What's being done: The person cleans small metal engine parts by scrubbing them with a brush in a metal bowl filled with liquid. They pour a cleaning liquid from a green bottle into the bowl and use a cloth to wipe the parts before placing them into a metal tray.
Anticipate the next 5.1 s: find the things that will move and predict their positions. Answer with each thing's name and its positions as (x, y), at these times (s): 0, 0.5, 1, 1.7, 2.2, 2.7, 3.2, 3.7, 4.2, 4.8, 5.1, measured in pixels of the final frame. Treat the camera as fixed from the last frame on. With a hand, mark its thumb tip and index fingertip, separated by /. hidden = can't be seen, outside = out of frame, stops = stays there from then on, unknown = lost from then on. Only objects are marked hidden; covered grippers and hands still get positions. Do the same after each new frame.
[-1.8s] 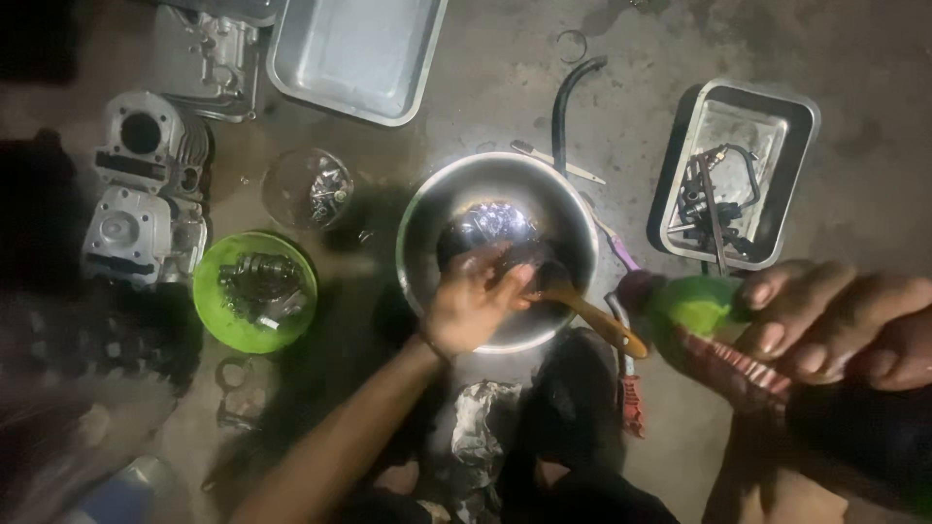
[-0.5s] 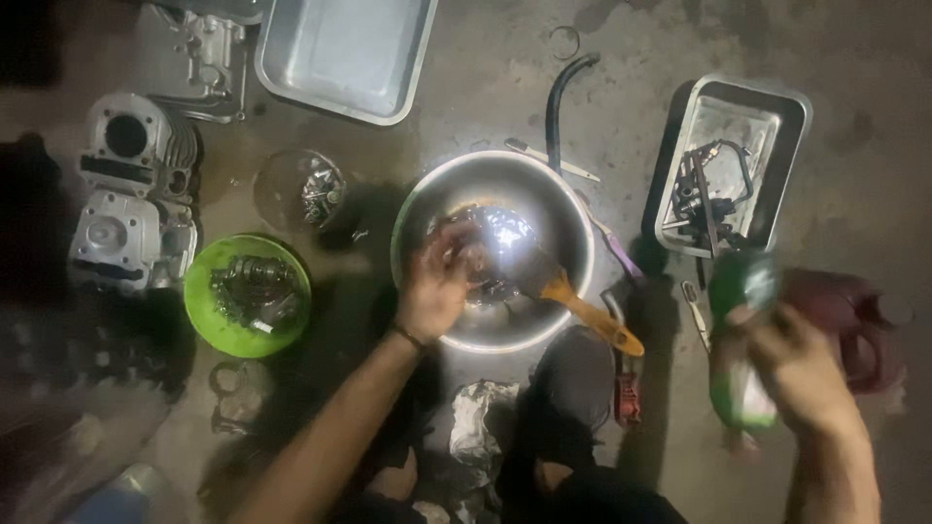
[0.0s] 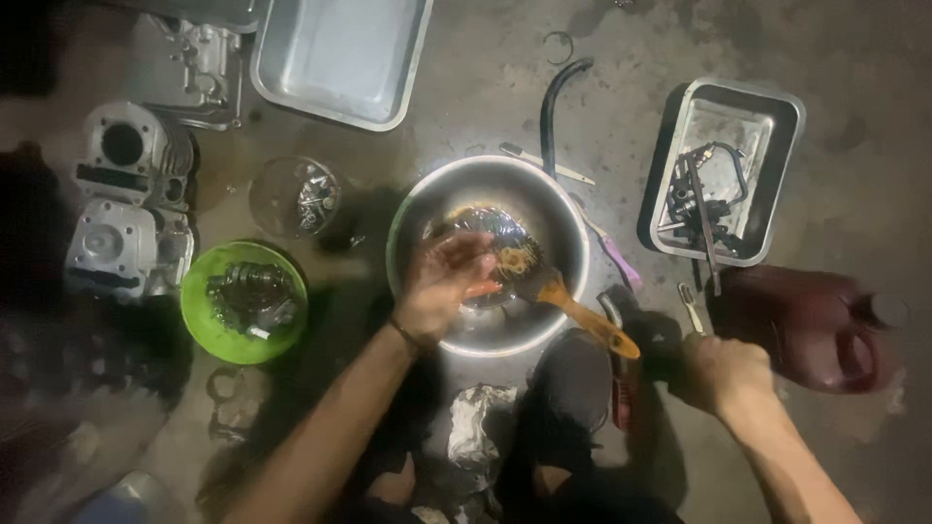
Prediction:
paintbrush with orange handle: (571, 306) (571, 306) (571, 306) (566, 278) (537, 308) (571, 278) (560, 268) (569, 293) (560, 296) (543, 309) (570, 292)
dark metal sprocket gear: (513, 259) (572, 257) (714, 214) (710, 191) stops
small flanged metal engine part: hidden hidden hidden (489, 271) (486, 267) (480, 284) (465, 270) (475, 288) (478, 286) (480, 288) (468, 288)
left hand: (491, 260)/(492, 241) (517, 247)/(521, 239) (461, 262)/(467, 241) (493, 304)/(499, 283) (480, 296)/(491, 277) (492, 299)/(486, 270) (481, 287)/(480, 259) (493, 299)/(488, 274) (470, 263)/(479, 242) (477, 256)/(488, 259) (461, 260)/(466, 264)
right hand: (696, 379)/(704, 366) (623, 263)/(612, 251) (801, 228)/(763, 220) (547, 285)/(561, 268) (511, 298)/(505, 300) (522, 278)/(544, 274) (536, 274)/(551, 270) (516, 279)/(535, 290) (519, 278)/(525, 286) (506, 298)/(521, 308) (508, 274)/(528, 279)

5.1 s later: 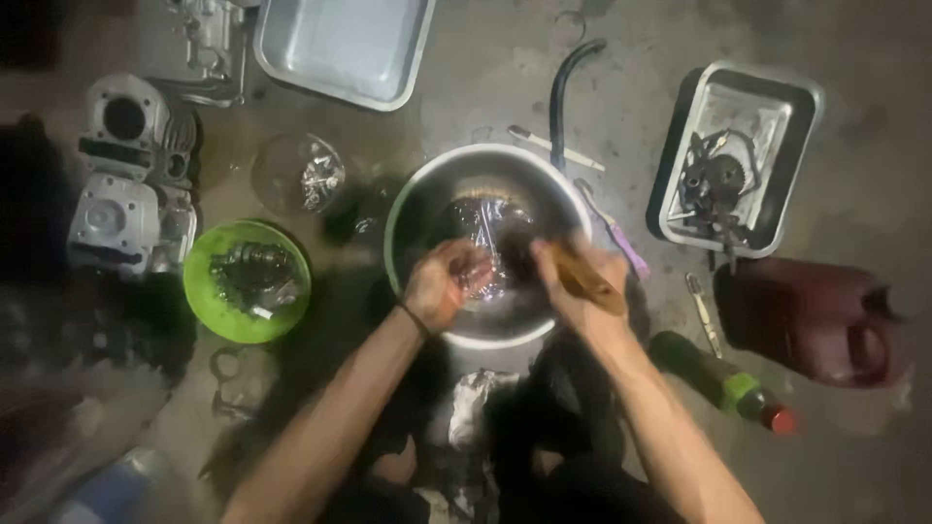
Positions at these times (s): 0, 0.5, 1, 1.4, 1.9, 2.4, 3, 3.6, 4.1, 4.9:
paintbrush with orange handle: (571, 271) (535, 299) (556, 276) (548, 297) (525, 265) (543, 301) (531, 266) (549, 304) (565, 290) (555, 291)
small flanged metal engine part: (467, 266) (468, 271) (468, 266) (472, 272) (459, 257) (468, 267) (463, 261) (482, 275) stops
left hand: (460, 237)/(465, 241) (465, 228)/(478, 243) (466, 235)/(478, 235) (475, 233)/(465, 239) (458, 225)/(466, 234) (465, 235)/(477, 234) (460, 240)/(471, 234) (487, 244)/(498, 243) (485, 240)/(495, 240) (479, 234)/(481, 246)
right hand: (507, 251)/(528, 257) (488, 284)/(507, 296) (500, 266)/(514, 272) (512, 257)/(524, 266) (527, 259)/(524, 254) (507, 257)/(521, 259) (526, 258)/(544, 256) (514, 275)/(530, 281) (514, 283)/(524, 286) (501, 284)/(517, 285)

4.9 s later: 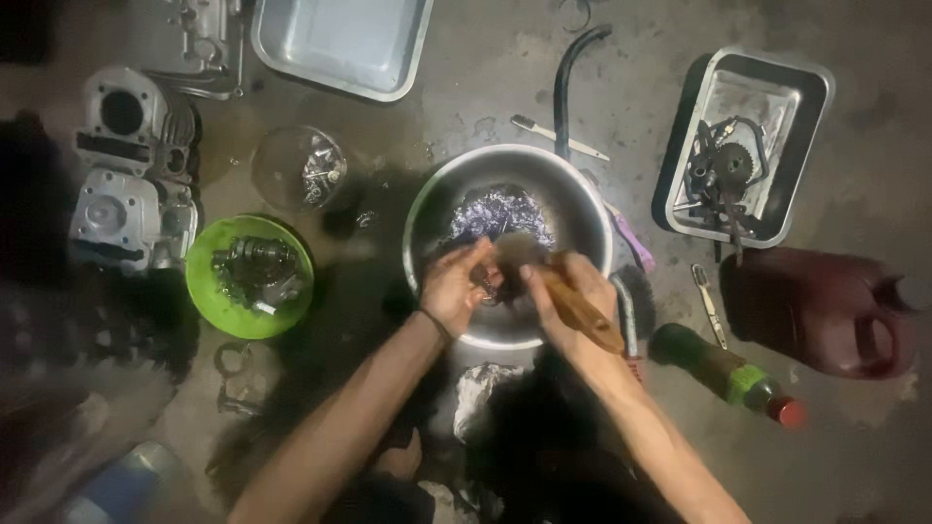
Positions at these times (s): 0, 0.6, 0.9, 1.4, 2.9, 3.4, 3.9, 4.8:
paintbrush with orange handle: (562, 294) (563, 297) (535, 288) (578, 294) (606, 293) (603, 311) (553, 277) (582, 303)
small flanged metal engine part: (489, 278) (484, 277) (479, 261) (482, 271) (487, 270) (488, 280) (480, 258) (491, 279)
left hand: (486, 236)/(488, 249) (487, 234)/(481, 235) (467, 231)/(470, 241) (475, 249)/(485, 248) (479, 232)/(500, 237) (485, 248)/(486, 239) (452, 216)/(490, 227) (494, 240)/(500, 231)
right hand: (508, 287)/(524, 288) (521, 280)/(543, 289) (527, 289)/(539, 278) (532, 277)/(538, 279) (538, 278)/(549, 277) (541, 279)/(553, 277) (534, 268)/(544, 269) (524, 293)/(533, 296)

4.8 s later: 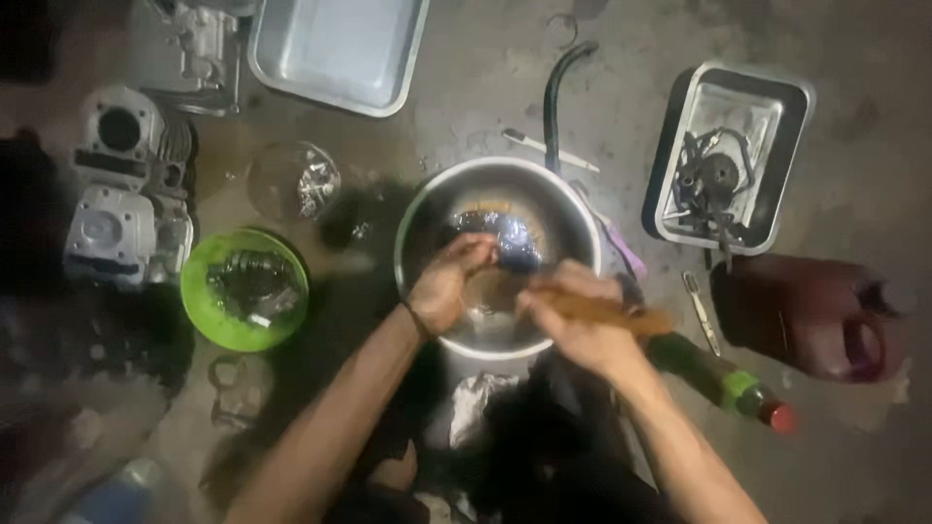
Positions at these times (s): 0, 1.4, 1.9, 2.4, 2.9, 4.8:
paintbrush with orange handle: (571, 306) (590, 258) (556, 212) stops
wire brush with red handle: (620, 352) (620, 352) (623, 350) (621, 349) (645, 358) (664, 267)
small flanged metal engine part: (485, 284) (469, 267) (489, 276) (511, 289) (507, 287) (509, 297)
left hand: (487, 246)/(493, 237) (496, 282)/(488, 261) (508, 292)/(505, 260) (528, 308)/(533, 270) (526, 312)/(522, 269) (469, 273)/(504, 279)
right hand: (516, 298)/(526, 300) (551, 249)/(563, 256) (616, 359)/(642, 356) (619, 372)/(634, 373) (627, 385)/(630, 377) (657, 251)/(652, 254)

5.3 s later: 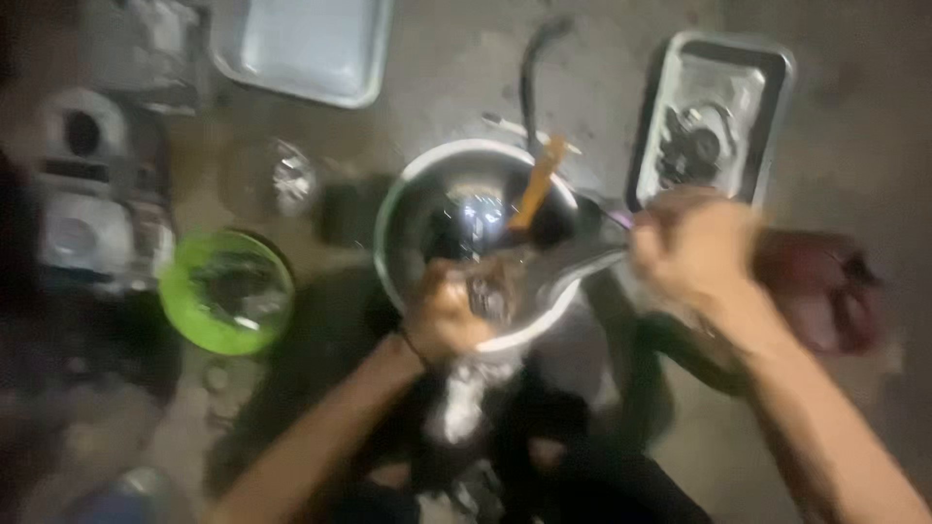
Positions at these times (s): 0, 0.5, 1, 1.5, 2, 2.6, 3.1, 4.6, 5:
wire brush with red handle: (612, 258) (635, 249) (680, 221) (609, 265) (597, 336) (666, 223) (600, 321) (622, 285) (659, 239)
small flanged metal engine part: (488, 297) (493, 313) (516, 327) (515, 318) (518, 324) (512, 280) (527, 287) (511, 270) (524, 265)
left hand: (472, 282)/(514, 274) (482, 291)/(515, 284) (543, 323)/(534, 334) (499, 307)/(519, 290) (530, 344)/(526, 325) (521, 279)/(534, 254) (534, 327)/(538, 268) (532, 319)/(528, 282) (533, 302)/(535, 255)
right hand: (640, 242)/(636, 255) (667, 228)/(663, 241) (715, 205)/(727, 239) (625, 251)/(639, 260) (635, 276)/(652, 301) (708, 210)/(720, 243) (652, 258)/(655, 277) (662, 256)/(658, 263) (695, 232)/(708, 263)

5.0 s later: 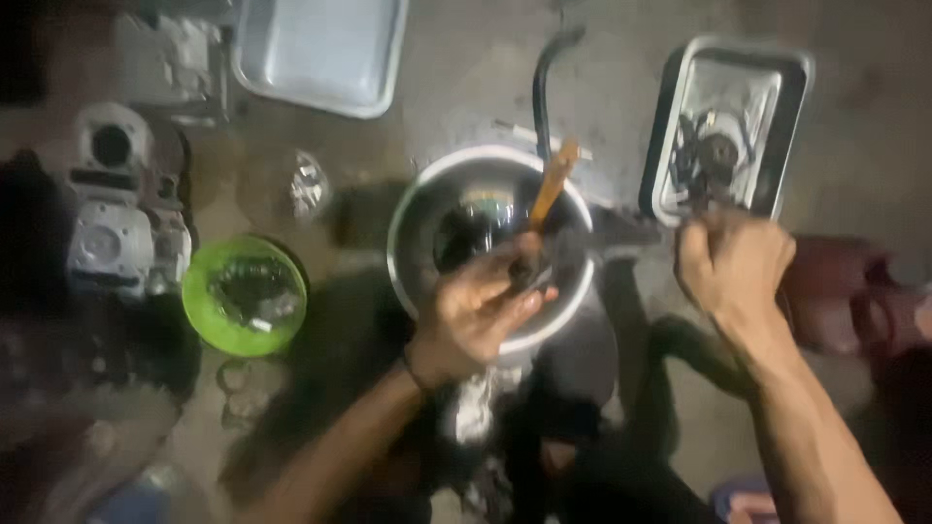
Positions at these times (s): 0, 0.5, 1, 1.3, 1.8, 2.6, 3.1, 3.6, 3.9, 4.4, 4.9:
wire brush with red handle: (663, 245) (605, 305) (604, 302) (640, 238) (621, 255) (625, 258) (609, 264) (660, 254) (606, 284) (608, 271) (592, 346)
small flanged metal engine part: (527, 271) (527, 300) (513, 293) (516, 270) (500, 279) (505, 287) (509, 283) (503, 297) (510, 302) (513, 307) (535, 312)
left hand: (536, 307)/(538, 260) (528, 326)/(543, 279) (535, 316)/(527, 268) (533, 311)/(527, 259) (518, 307)/(522, 266) (544, 310)/(523, 274) (539, 331)/(528, 285) (524, 317)/(519, 269) (533, 334)/(531, 281) (528, 357)/(531, 292) (537, 327)/(532, 284)
right hand: (700, 236)/(712, 268) (637, 262)/(645, 274) (639, 260)/(644, 271) (680, 226)/(684, 259) (655, 242)/(647, 253) (653, 234)/(652, 252) (636, 255)/(632, 259) (700, 216)/(700, 251) (645, 261)/(633, 267) (641, 255)/(650, 269) (647, 276)/(656, 298)

